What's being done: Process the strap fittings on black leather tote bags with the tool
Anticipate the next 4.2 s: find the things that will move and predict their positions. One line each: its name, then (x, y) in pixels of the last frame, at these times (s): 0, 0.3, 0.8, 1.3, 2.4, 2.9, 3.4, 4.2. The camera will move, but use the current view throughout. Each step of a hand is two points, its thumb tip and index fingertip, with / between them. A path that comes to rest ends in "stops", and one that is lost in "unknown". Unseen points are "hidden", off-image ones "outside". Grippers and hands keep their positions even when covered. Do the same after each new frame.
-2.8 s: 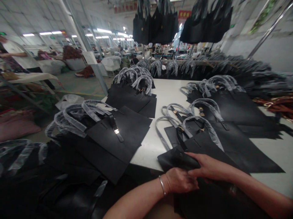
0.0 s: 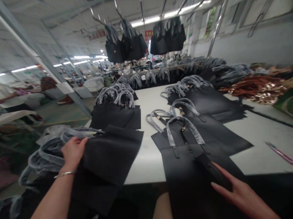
black nozzle tool with hose: (213, 171) (207, 161) (195, 151) (183, 149) (167, 148) (189, 127) (223, 153) (214, 158)
black leather tote panel with handle: (110, 155) (120, 150) stops
black leather tote panel with handle and gold buckle: (195, 179) (195, 179) (192, 175) (191, 174) (189, 169) (193, 167) (199, 175) (189, 168)
left hand: (87, 139)/(81, 143) (134, 144)/(132, 137) (180, 173)/(179, 162) (181, 174)/(179, 163) (178, 172)/(177, 170) (175, 172)/(179, 168) (196, 159)/(196, 150) (178, 135)/(177, 136)
right hand: (213, 179)/(212, 162) (207, 164)/(206, 155) (190, 152)/(189, 145) (180, 150)/(179, 147) (164, 150)/(162, 146) (184, 129)/(183, 127) (219, 148)/(216, 147) (212, 161)/(211, 152)

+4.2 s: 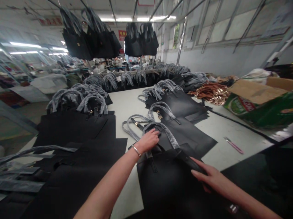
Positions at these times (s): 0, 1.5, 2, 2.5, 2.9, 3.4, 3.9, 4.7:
black nozzle tool with hose: (192, 164) (180, 176) (178, 174) (182, 175) (183, 168) (174, 160) (173, 159) (181, 160)
black leather tote panel with handle and gold buckle: (172, 182) hidden (176, 197) (176, 200) (177, 200) (181, 196) stops
right hand: (191, 170)/(189, 158) (179, 180)/(174, 164) (180, 180)/(174, 164) (182, 181)/(175, 165) (186, 176)/(182, 161) (176, 171)/(175, 160) (176, 173)/(174, 160) (181, 173)/(181, 154)

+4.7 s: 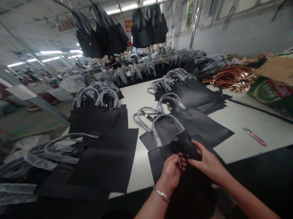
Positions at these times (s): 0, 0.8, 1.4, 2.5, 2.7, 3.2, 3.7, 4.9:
black nozzle tool with hose: (190, 147) (197, 162) (266, 161) (283, 177) (249, 165) (189, 146) (182, 139) (165, 141)
black leather tote panel with handle and gold buckle: (188, 176) (188, 180) (191, 177) (193, 160) (182, 169) (180, 165) (178, 162) (175, 162)
left hand: (181, 155)/(182, 156) (185, 159)/(186, 154) (187, 149)/(182, 139) (156, 131)/(157, 143) (145, 135)/(143, 136) (181, 168)/(182, 158) (181, 168)/(180, 159) (182, 173)/(182, 174)
right hand: (188, 159)/(190, 143) (198, 171)/(192, 155) (258, 167)/(258, 157) (279, 185)/(278, 173) (250, 177)/(246, 163) (185, 148)/(186, 148) (179, 141)/(180, 140) (163, 145)/(165, 141)

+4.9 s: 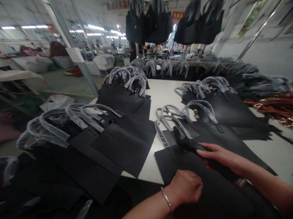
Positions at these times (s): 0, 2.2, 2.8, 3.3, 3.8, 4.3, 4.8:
black nozzle tool with hose: (195, 148) hidden hidden (220, 164) (212, 145) (198, 145) (190, 158)
black leather tote panel with handle and gold buckle: (197, 173) (129, 141) stops
black leather tote panel with handle and gold buckle: (196, 144) (196, 144) (206, 164) (217, 185) (214, 178) (205, 178) (197, 182)
left hand: (201, 188)/(199, 188) (138, 128)/(138, 122) unknown

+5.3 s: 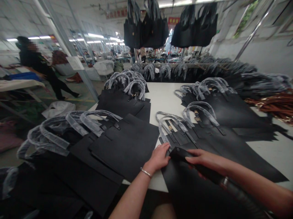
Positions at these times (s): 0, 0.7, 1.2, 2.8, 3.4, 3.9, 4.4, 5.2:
black nozzle tool with hose: (185, 156) (189, 156) (178, 158) (236, 173) (248, 157) (253, 172) (257, 186) (211, 148)
black leather tote panel with handle and gold buckle: (199, 186) (198, 183) (194, 189) (192, 172) (201, 168) outside (220, 188) (216, 174)
left hand: (170, 158)/(172, 145) (167, 160)/(166, 143) (173, 175)/(177, 168) (193, 146)/(194, 143) (208, 135)/(213, 136) (241, 138)/(245, 143) (183, 164)/(189, 164) (187, 162)/(189, 154)
right hand: (184, 157)/(182, 157) (188, 159)/(184, 154) (179, 164)/(175, 154) (243, 186)/(234, 171) (256, 169)/(245, 151) unknown

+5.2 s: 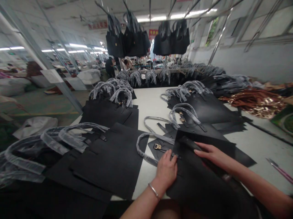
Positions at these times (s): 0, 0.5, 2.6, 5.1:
black nozzle tool with hose: (193, 146) (187, 160) hidden hidden
black leather tote panel with handle and gold buckle: (201, 170) (203, 180) (196, 178) (178, 148)
left hand: (175, 164)/(177, 156) (169, 162)/(173, 153) unknown
right hand: (193, 151)/(190, 144) (188, 163)/(183, 155) (176, 162)/(182, 144) unknown

